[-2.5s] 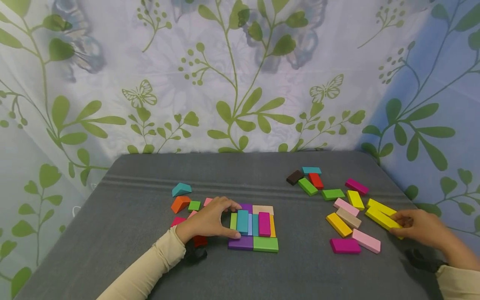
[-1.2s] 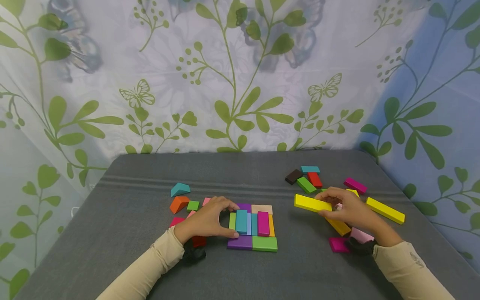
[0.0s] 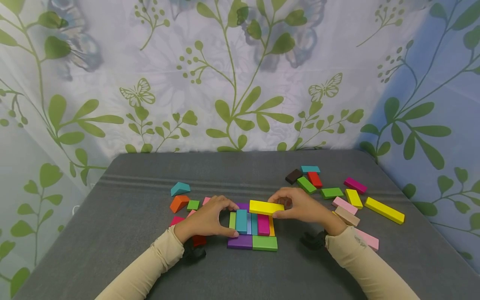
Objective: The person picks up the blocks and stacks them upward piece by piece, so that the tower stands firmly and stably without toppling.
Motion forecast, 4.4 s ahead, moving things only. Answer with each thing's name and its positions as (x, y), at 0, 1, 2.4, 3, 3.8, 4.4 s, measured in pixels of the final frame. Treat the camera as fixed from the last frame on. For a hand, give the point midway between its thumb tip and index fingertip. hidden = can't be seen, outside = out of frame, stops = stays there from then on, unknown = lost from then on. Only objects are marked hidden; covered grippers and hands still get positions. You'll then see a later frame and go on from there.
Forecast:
long yellow block: (267, 208) (252, 212) stops
long yellow block: (385, 210) (385, 210) (385, 210) (385, 210) (380, 202) (352, 193)
right hand: (274, 212) (260, 216) (366, 180) (398, 205) (388, 204) (362, 197)

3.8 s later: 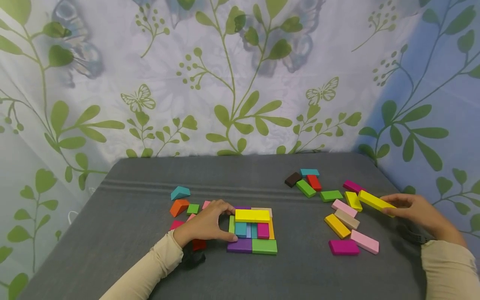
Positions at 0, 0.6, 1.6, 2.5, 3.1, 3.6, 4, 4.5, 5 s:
long yellow block: (377, 203) (349, 195) (307, 201) (267, 225) (254, 228) (252, 225) (252, 224) (249, 227) (249, 227)
right hand: (387, 206) (360, 198) (317, 204) (276, 228) (264, 234) (262, 234) (265, 225) (271, 222) (298, 195)

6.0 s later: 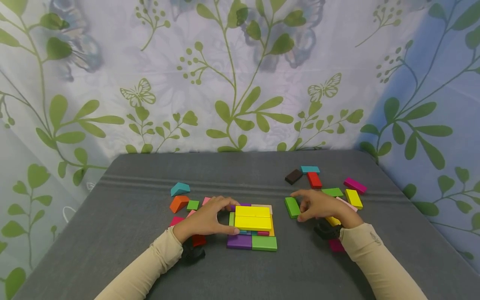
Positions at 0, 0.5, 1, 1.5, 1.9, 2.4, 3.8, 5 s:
green block: (293, 207) (278, 201) (256, 213) (250, 214) stops
dark brown block: (294, 176) (294, 176) (294, 176) (294, 176) (294, 176) (292, 177) (272, 197) (260, 217)
right hand: (297, 208) (283, 204) (261, 216) (253, 218) (256, 210) (297, 174) (279, 199) (275, 210)

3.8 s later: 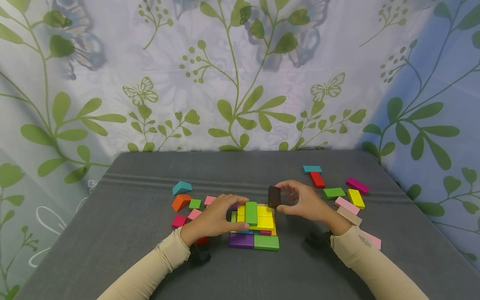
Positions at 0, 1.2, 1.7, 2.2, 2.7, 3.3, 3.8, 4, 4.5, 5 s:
dark brown block: (275, 197) (263, 218) stops
short golden-yellow block: (340, 223) (340, 223) (340, 223) (337, 225) (312, 215) (267, 202) (257, 206) stops
right hand: (281, 199) (277, 210) (326, 212) (335, 221) (320, 217) (277, 206) (266, 210) (265, 209) (288, 208) (344, 222)

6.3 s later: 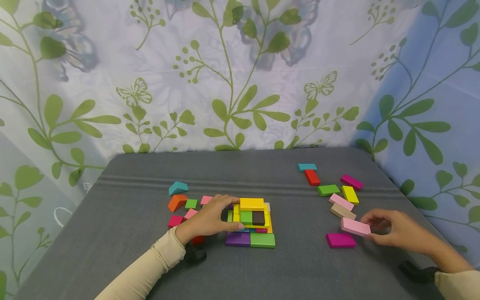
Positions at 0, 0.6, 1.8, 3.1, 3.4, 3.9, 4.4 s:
light pink block: (355, 227) (325, 222) (272, 217) (254, 215) stops
right hand: (369, 233) (338, 228) (284, 220) (266, 212) (266, 213) (266, 215) (305, 180)

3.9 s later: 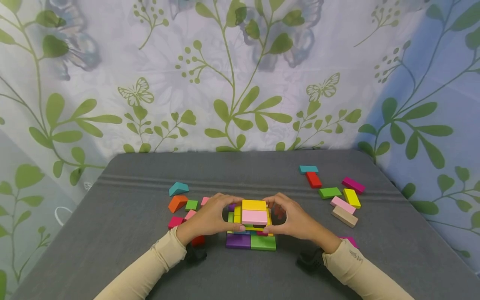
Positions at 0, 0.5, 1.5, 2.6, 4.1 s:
red block: (313, 180) (313, 180) (308, 176) (261, 195) (255, 202)
right hand: (267, 217) (307, 182) (316, 180) (271, 198) (291, 172)

